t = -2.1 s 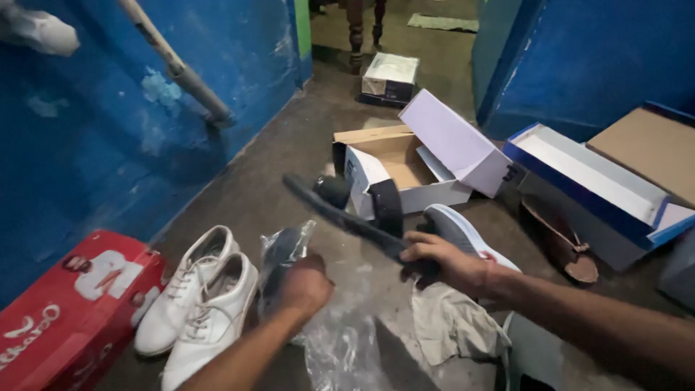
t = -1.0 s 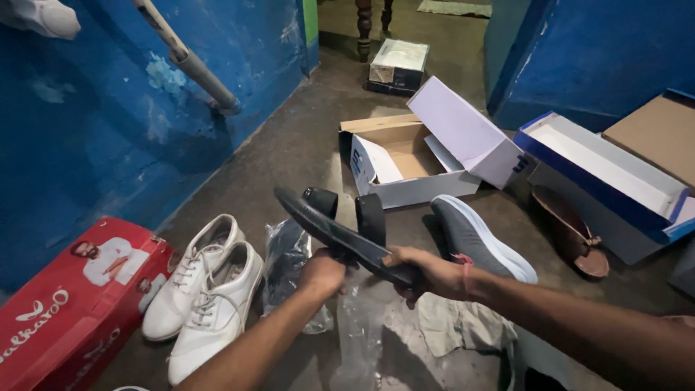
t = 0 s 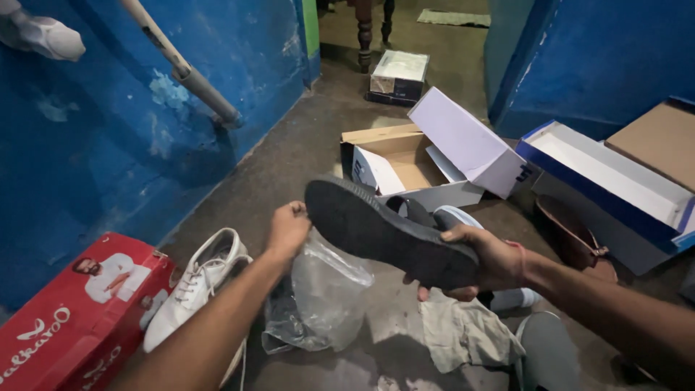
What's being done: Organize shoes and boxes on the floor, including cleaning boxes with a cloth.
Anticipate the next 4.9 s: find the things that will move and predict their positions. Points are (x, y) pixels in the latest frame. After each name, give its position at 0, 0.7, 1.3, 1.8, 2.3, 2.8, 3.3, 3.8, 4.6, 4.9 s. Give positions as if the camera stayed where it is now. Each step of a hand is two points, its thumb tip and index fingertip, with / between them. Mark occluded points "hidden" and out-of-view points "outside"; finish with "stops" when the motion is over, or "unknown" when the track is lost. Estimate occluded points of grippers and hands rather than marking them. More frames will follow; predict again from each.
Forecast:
black sandal: (386, 231) (394, 260) (383, 235) (383, 311) (371, 281) (385, 290) (388, 286) (376, 263) (372, 252) (400, 260)
clear plastic bag: (328, 288) (315, 264) (323, 227) (335, 271) (328, 244) (338, 264) (353, 255) (361, 255) (374, 248) (398, 258)
left hand: (306, 221)/(310, 216) (334, 211)/(328, 208) (341, 265)/(335, 262) (348, 305)/(340, 304) (347, 278)/(341, 274) (376, 283)/(369, 280) (355, 280)/(351, 278) (414, 305)/(411, 301) (357, 196)/(359, 200) (366, 184)/(369, 189)
right hand: (445, 236)/(410, 278) (435, 250)/(428, 285) (409, 279)/(425, 231) (417, 350)/(406, 287) (393, 317)/(407, 272) (405, 325)/(383, 271) (399, 313)/(401, 265) (400, 295)/(418, 273) (398, 216)/(411, 217) (370, 251)/(368, 216)

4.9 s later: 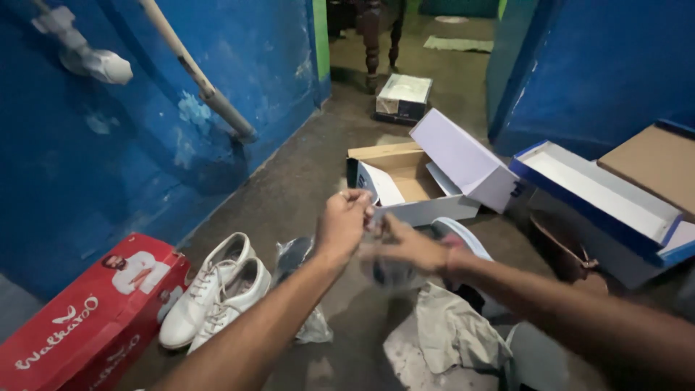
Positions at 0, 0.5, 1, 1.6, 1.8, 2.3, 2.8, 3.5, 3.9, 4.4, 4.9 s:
black sandal: (397, 263) (360, 291) (351, 299) (390, 276) (397, 277) (411, 249) (444, 180) (459, 182) (435, 202) (484, 171) (370, 198)
clear plastic bag: (395, 261) (358, 293) (346, 305) (392, 275) (400, 274) (401, 253) (436, 166) (465, 165) (436, 190) (490, 160) (372, 188)
white shoebox with blue lid: (409, 182) (409, 182) (409, 182) (408, 184) (409, 186) (397, 198) (387, 246) (388, 249) (385, 243) (378, 235) (360, 253)
left hand: (368, 194)/(371, 199) (368, 237)/(361, 240) (342, 272)/(332, 269) (387, 201)/(359, 192) (382, 203)/(370, 208) (365, 224)/(356, 229) (347, 288)/(336, 290) (400, 290)/(392, 284) (377, 276)/(382, 261) (325, 252)/(317, 242) (342, 269)/(316, 255)
right hand: (371, 253)/(370, 223) (411, 305)/(401, 275) (371, 307)/(338, 279) (353, 292)/(345, 274) (371, 299)/(361, 276) (439, 271)/(414, 220) (455, 218)/(465, 164) (446, 189)/(447, 171) (424, 212)/(436, 185) (469, 173)/(483, 161) (371, 218)/(389, 184)

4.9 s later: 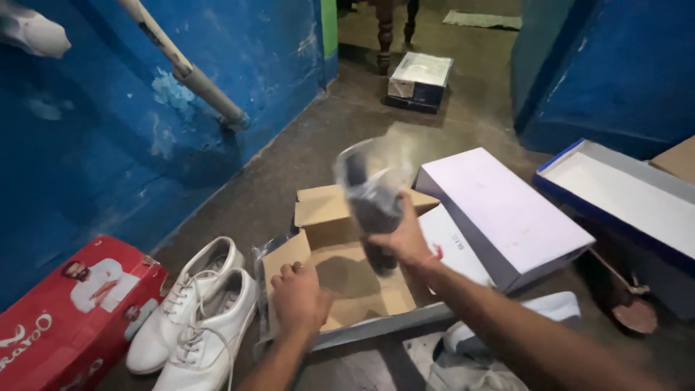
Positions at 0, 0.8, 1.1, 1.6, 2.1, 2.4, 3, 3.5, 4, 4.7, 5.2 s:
black sandal: (371, 209) (343, 247) (342, 251) (381, 257) stops
clear plastic bag: (374, 195) (338, 249) (339, 252) (383, 254) stops
black sandal in labelled plastic wrap: (269, 261) (269, 261) (269, 261) (269, 261) (269, 261) (266, 283) (273, 316) (241, 355) (138, 340) (430, 262) (412, 278)
white shoebox with blue lid: (356, 277) (356, 261) (359, 263) (374, 276) (394, 280) (395, 272) (395, 265) (392, 285) (408, 314) (408, 314) (403, 279)
left hand: (334, 295)/(304, 276) (321, 297)/(296, 266) (285, 292)/(281, 284) (287, 352)/(265, 324) (296, 328)/(263, 297) (306, 320)/(256, 307) (295, 326)/(242, 316) (240, 384)/(211, 360) (87, 385)/(99, 360) (383, 282)/(372, 233) (306, 300)/(268, 276)
right hand: (371, 235)/(395, 191) (372, 266)/(354, 228) (379, 257)/(356, 217) (446, 242)/(437, 222) (510, 280)/(504, 253) (494, 280)/(502, 259) (482, 280)/(496, 249) (454, 280)/(465, 247) (419, 274)/(429, 269) (474, 233)/(475, 212) (456, 256)/(466, 239)

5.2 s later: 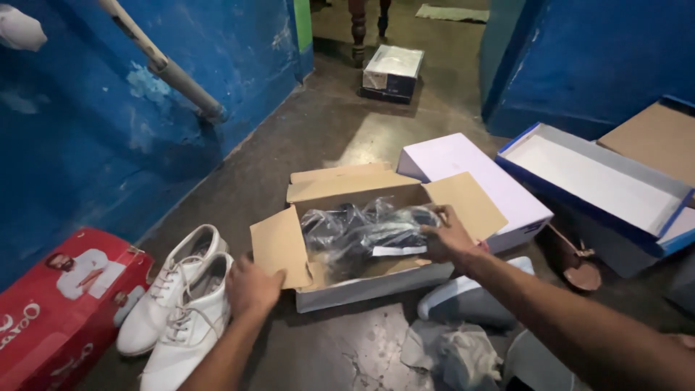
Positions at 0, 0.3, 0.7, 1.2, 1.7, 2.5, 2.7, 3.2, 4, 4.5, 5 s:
black sandal in labelled plastic wrap: (380, 245) (352, 253) (360, 265) (360, 265) (360, 265) (360, 265) (360, 265) (360, 265) hidden hidden hidden
white shoebox with blue lid: (371, 245) (359, 240) (361, 242) (368, 246) (359, 246) (357, 254) (357, 245) (358, 248) (356, 264) (351, 262) (359, 265)
left hand: (284, 275)/(246, 254) (269, 264)/(253, 256) (315, 248)/(302, 232) (304, 281)/(285, 278) (289, 274)/(288, 277) (277, 230)/(266, 233) (272, 207)/(279, 215) (267, 212)/(269, 204) (262, 272)/(274, 274) (300, 291)/(272, 276) (311, 301)/(267, 276)
right hand: (422, 228)/(431, 212) (390, 247)/(403, 227) (414, 256)/(414, 228) (460, 231)/(496, 208) (406, 252)/(411, 236) (416, 222)/(419, 207) (419, 219)/(419, 201) (442, 202)/(435, 197) (419, 268)/(422, 220) (412, 265)/(414, 237) (415, 277)/(416, 238)

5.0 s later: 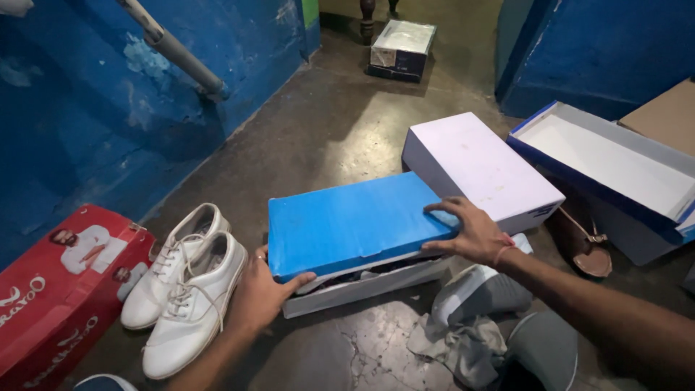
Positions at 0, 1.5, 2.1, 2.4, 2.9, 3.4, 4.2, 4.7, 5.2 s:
white shoebox with blue lid: (364, 237) (346, 238) (359, 234) (341, 235) (356, 233) (354, 233) (355, 238) (351, 238) (357, 231)
off-white cloth: (456, 348) (394, 267) (325, 254) (401, 209) (285, 235) (334, 229) (353, 227) (406, 230) (308, 268)
left hand: (313, 275)/(268, 249) (313, 278)/(264, 255) (321, 300)/(282, 250) (317, 292)/(278, 249) (321, 294)/(265, 253) (322, 293)/(267, 255) (321, 292)/(267, 254) (318, 293)/(264, 256) (311, 295)/(264, 252)
right hand: (423, 252)/(425, 212) (401, 249)/(401, 229) (307, 285)/(290, 252) (385, 202)/(392, 176) (281, 252)/(264, 226) (325, 209)/(330, 186) (329, 252)/(345, 214) (426, 259)/(394, 240) (325, 318)/(296, 268)

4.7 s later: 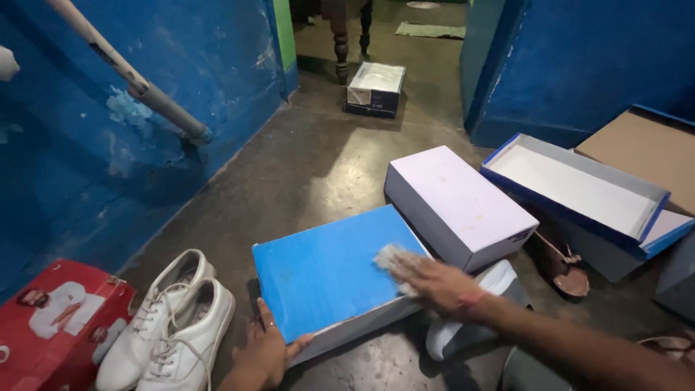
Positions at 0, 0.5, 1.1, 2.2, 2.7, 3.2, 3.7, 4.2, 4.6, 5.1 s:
white shoebox with blue lid: (342, 277) (347, 269) (340, 273) (338, 274) (345, 263) (350, 276) (299, 300) (298, 300) (306, 317) (312, 318)
off-white cloth: (395, 266) (301, 312) (388, 222) (381, 211) (247, 251) (399, 232) (366, 348) (321, 243) (359, 337) (341, 274)
left hand: (312, 337)/(256, 302) (305, 339)/(255, 297) (313, 333)/(257, 298) (313, 332)/(256, 300) (313, 336)/(259, 302) (288, 303)/(247, 264) (287, 305)/(231, 288) (285, 305)/(238, 280) (279, 323)/(216, 301) (289, 321)/(238, 292)
right hand: (416, 294)/(384, 277) (320, 364)/(289, 313) (376, 223)/(399, 203) (378, 228)/(379, 203) (244, 286)/(231, 257) (393, 237)/(401, 225) (372, 330)/(373, 312) (319, 226)/(311, 233) (354, 316)/(354, 313) (334, 265)/(350, 249)

